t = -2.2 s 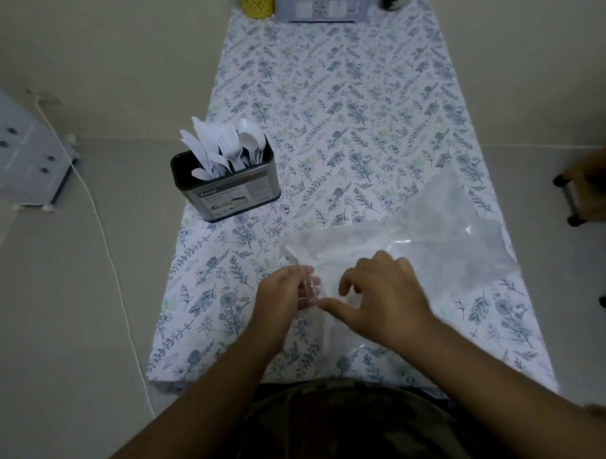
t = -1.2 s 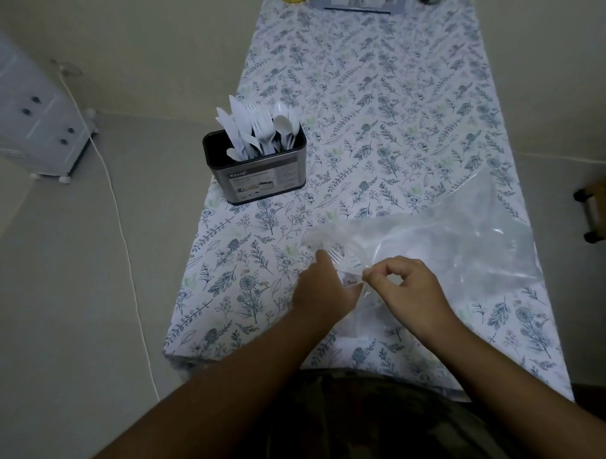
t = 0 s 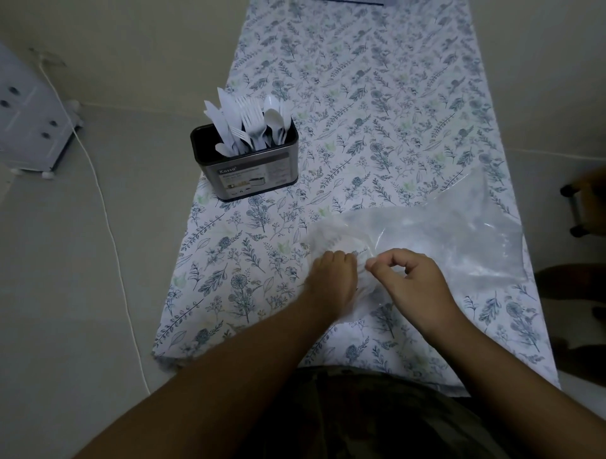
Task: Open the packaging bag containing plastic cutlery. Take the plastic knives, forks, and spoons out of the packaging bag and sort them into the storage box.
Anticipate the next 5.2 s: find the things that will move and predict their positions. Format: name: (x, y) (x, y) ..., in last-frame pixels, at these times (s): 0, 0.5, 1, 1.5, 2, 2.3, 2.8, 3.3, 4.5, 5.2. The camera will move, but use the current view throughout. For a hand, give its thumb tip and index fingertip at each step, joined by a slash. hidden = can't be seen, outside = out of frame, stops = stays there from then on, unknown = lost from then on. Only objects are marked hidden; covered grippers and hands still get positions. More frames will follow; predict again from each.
clear plastic bag: (426, 246) (431, 246) (428, 248) (422, 252) (426, 253) (438, 257) (435, 264) (433, 261) (440, 251) (422, 255)
bunch of mixed white plastic cutlery: (363, 265) (365, 263) (361, 270) (303, 273) (265, 256) (275, 247) (291, 254) (289, 243) (295, 252) (295, 252)
left hand: (358, 278)/(349, 260) (354, 269)/(351, 260) (351, 279)/(343, 267) (284, 296)/(279, 292) (261, 291)/(250, 291) (279, 280)/(266, 282) (301, 268)/(274, 260) (317, 273)/(312, 267) (347, 291)/(341, 291) (329, 289)/(324, 299)
right hand: (370, 261)/(369, 274) (375, 263)/(373, 276) (371, 263)/(375, 279) (366, 259)/(367, 272) (371, 259)/(376, 274) (382, 255)/(386, 273) (372, 271)/(377, 281) (364, 276)/(371, 288) (449, 249)/(444, 235) (373, 287)/(384, 254)

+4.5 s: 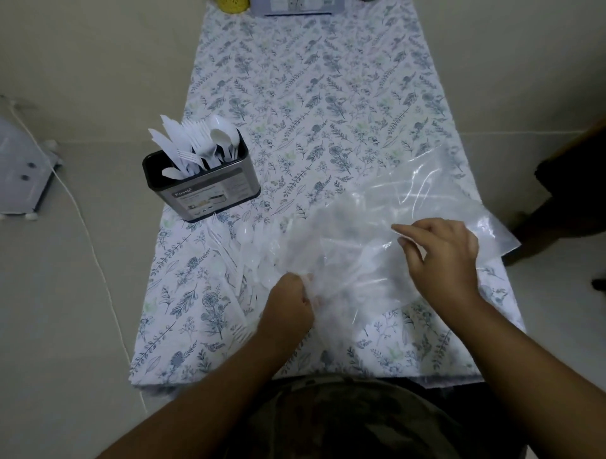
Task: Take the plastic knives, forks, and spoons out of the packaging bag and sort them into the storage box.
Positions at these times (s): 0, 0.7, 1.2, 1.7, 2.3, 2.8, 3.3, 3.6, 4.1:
clear plastic bag: (388, 246) (369, 252) (379, 248) (368, 240) (343, 252) stops
left hand: (315, 296)/(309, 297) (297, 296)/(292, 307) (237, 320)/(232, 336) (264, 294)/(260, 306) (294, 292)/(290, 296) (278, 307)/(267, 311) (259, 258)/(239, 257) (238, 268)/(235, 270) (274, 261)/(263, 262)
right hand: (405, 242)/(398, 229) (336, 289)/(347, 255) (365, 294)/(355, 250) (353, 320)/(338, 267) (293, 268)/(291, 273) (331, 277)/(319, 287) (329, 274)/(316, 280) stops

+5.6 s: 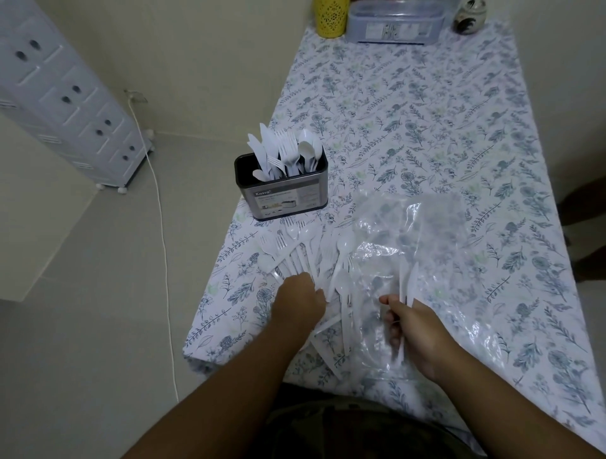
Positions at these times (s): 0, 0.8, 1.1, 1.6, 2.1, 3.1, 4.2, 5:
bunch of white plastic knives: (404, 303) (400, 304) (399, 300) (384, 292) (402, 310) (388, 304) (368, 293) (367, 290)
left hand: (320, 286)/(311, 291) (331, 263)/(316, 262) (327, 268)/(318, 273) (330, 258)/(318, 268) (352, 290)/(352, 264) (275, 307)/(280, 303) (306, 297)/(290, 275) (294, 284)/(282, 300)
right hand: (390, 301)/(378, 303) (382, 303)/(383, 312) (383, 299)/(379, 304) (367, 280)/(365, 290) (386, 296)/(380, 300) (371, 296)/(364, 288) (348, 289)/(347, 290) (349, 288)/(342, 285)

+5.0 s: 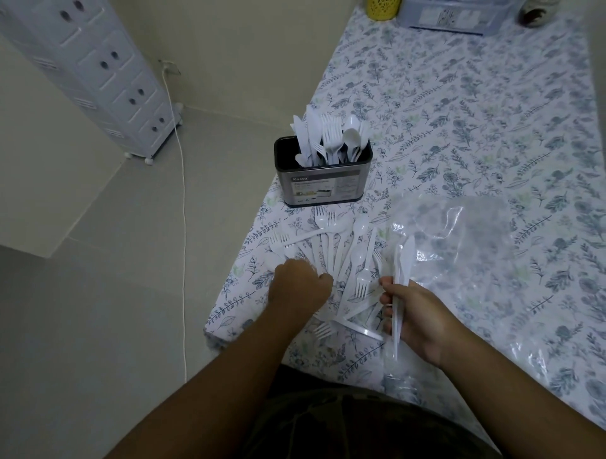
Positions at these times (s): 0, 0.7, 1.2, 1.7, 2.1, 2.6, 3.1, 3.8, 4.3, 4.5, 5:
bunch of mixed white plastic cutlery: (336, 265) (336, 265) (336, 265) (336, 265) (336, 265) (340, 266) (341, 261) (330, 255) (326, 249) stops
bunch of white plastic knives: (400, 292) (399, 288) (387, 287) (412, 300) (412, 291) (416, 293) (427, 301) (436, 306) (424, 254) (433, 249) (431, 262)
left hand: (323, 276)/(310, 291) (319, 253)/(304, 258) (356, 306)/(343, 324) (304, 236)/(305, 232) (326, 266)/(312, 260) (330, 269)/(310, 236) (358, 297)/(347, 258) (383, 317)/(370, 271) (368, 251)/(406, 263) (382, 259)/(385, 256) (425, 273)/(431, 271)
right hand: (381, 287)/(373, 283) (382, 272)/(377, 286) (365, 280)/(365, 290) (397, 294)/(392, 303) (397, 293)/(389, 286) (404, 303)/(400, 291) (412, 309)/(407, 301) (418, 306)/(413, 304) (400, 255)/(399, 249) (414, 260)/(410, 252) (433, 272)/(411, 265)

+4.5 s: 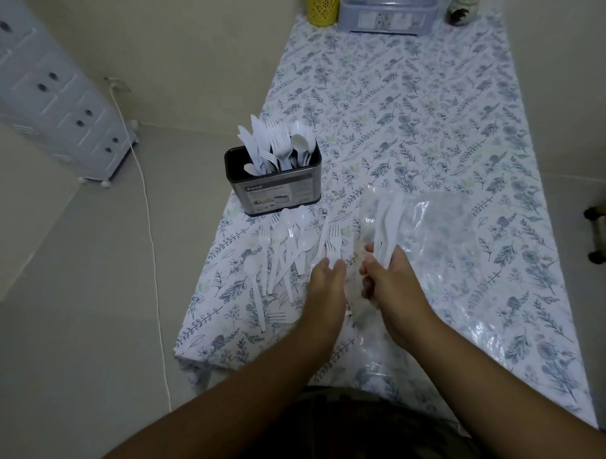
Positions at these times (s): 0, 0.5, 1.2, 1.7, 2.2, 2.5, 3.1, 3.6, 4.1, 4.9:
bunch of white plastic knives: (385, 241) (385, 254) (368, 242) (221, 80) (234, 150) stops
bunch of white plastic forks: hidden hidden hidden hidden hidden hidden hidden (299, 257) (334, 276) (369, 312)
left hand: (339, 257)/(343, 254) (380, 265)/(386, 263) (356, 252)/(361, 250) (207, 103)/(214, 95) (227, 165)/(233, 159) (222, 156)/(223, 146) (261, 240)/(253, 240) (298, 250)/(296, 256) (292, 308)/(296, 304) (316, 307)/(308, 306)
right hand: (369, 254)/(365, 247) (388, 264)/(368, 259) (368, 258)/(371, 270) (220, 103)/(231, 111) (227, 163)/(241, 165) (239, 149)/(247, 145) (308, 252)/(305, 250) (293, 279)/(295, 246) (336, 283)/(327, 291) (360, 287)/(346, 302)

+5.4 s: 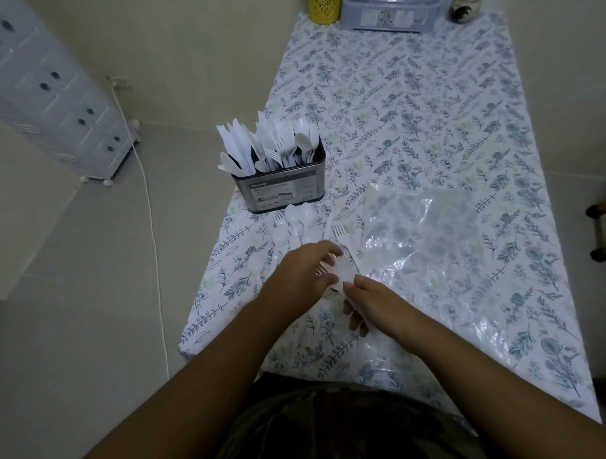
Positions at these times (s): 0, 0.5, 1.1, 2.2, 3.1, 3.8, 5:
bunch of white plastic forks: (350, 286) (379, 300) (378, 296) (401, 295) (389, 286) (388, 284) (366, 293)
left hand: (336, 275)/(341, 252) (325, 269)/(309, 270) (314, 265)/(309, 265) (342, 254)/(334, 270) (365, 255)/(367, 272) (359, 265)/(352, 269) (271, 237)/(262, 248)
right hand: (344, 280)/(343, 299) (368, 291)/(354, 298) (369, 285)/(352, 289) (393, 295)/(378, 289) (375, 288)/(373, 287) (374, 275)/(368, 277) (349, 286)/(348, 297)

